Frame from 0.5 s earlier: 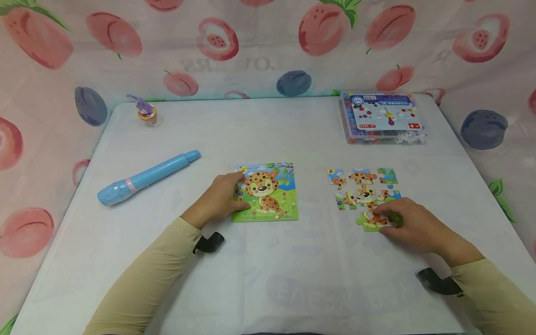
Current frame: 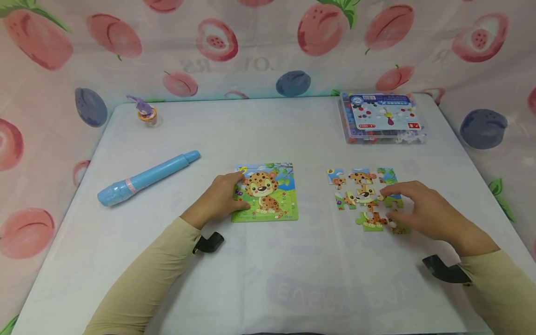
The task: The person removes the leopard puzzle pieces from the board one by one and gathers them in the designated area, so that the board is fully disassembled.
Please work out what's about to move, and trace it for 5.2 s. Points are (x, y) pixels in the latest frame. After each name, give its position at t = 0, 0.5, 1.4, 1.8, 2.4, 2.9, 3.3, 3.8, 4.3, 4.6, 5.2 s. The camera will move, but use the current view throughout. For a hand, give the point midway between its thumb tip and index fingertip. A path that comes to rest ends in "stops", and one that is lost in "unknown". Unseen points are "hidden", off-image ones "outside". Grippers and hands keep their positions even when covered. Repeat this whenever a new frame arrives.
green grass corner puzzle piece: (243, 214) (243, 214) (243, 214) (243, 214) (243, 212) (246, 209) (252, 209) (270, 214) (291, 210) (313, 203) (340, 214)
right hand: (383, 205) (338, 193) (262, 204) (255, 208) (252, 207) (250, 205) (258, 206) (273, 210) (296, 208) (319, 201) (346, 213)

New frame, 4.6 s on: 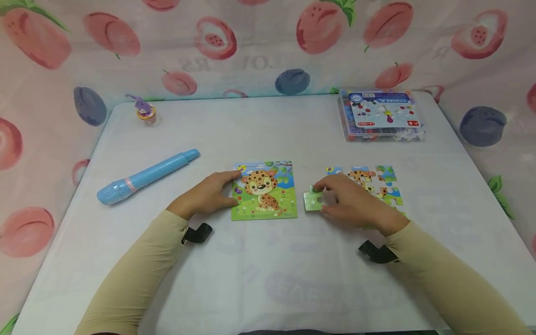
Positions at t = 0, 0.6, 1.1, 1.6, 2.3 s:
green grass corner puzzle piece: (312, 201) (339, 212) (344, 220) (343, 223) (341, 226)
right hand: (319, 199) (345, 211) (347, 219) (349, 223) (346, 225)

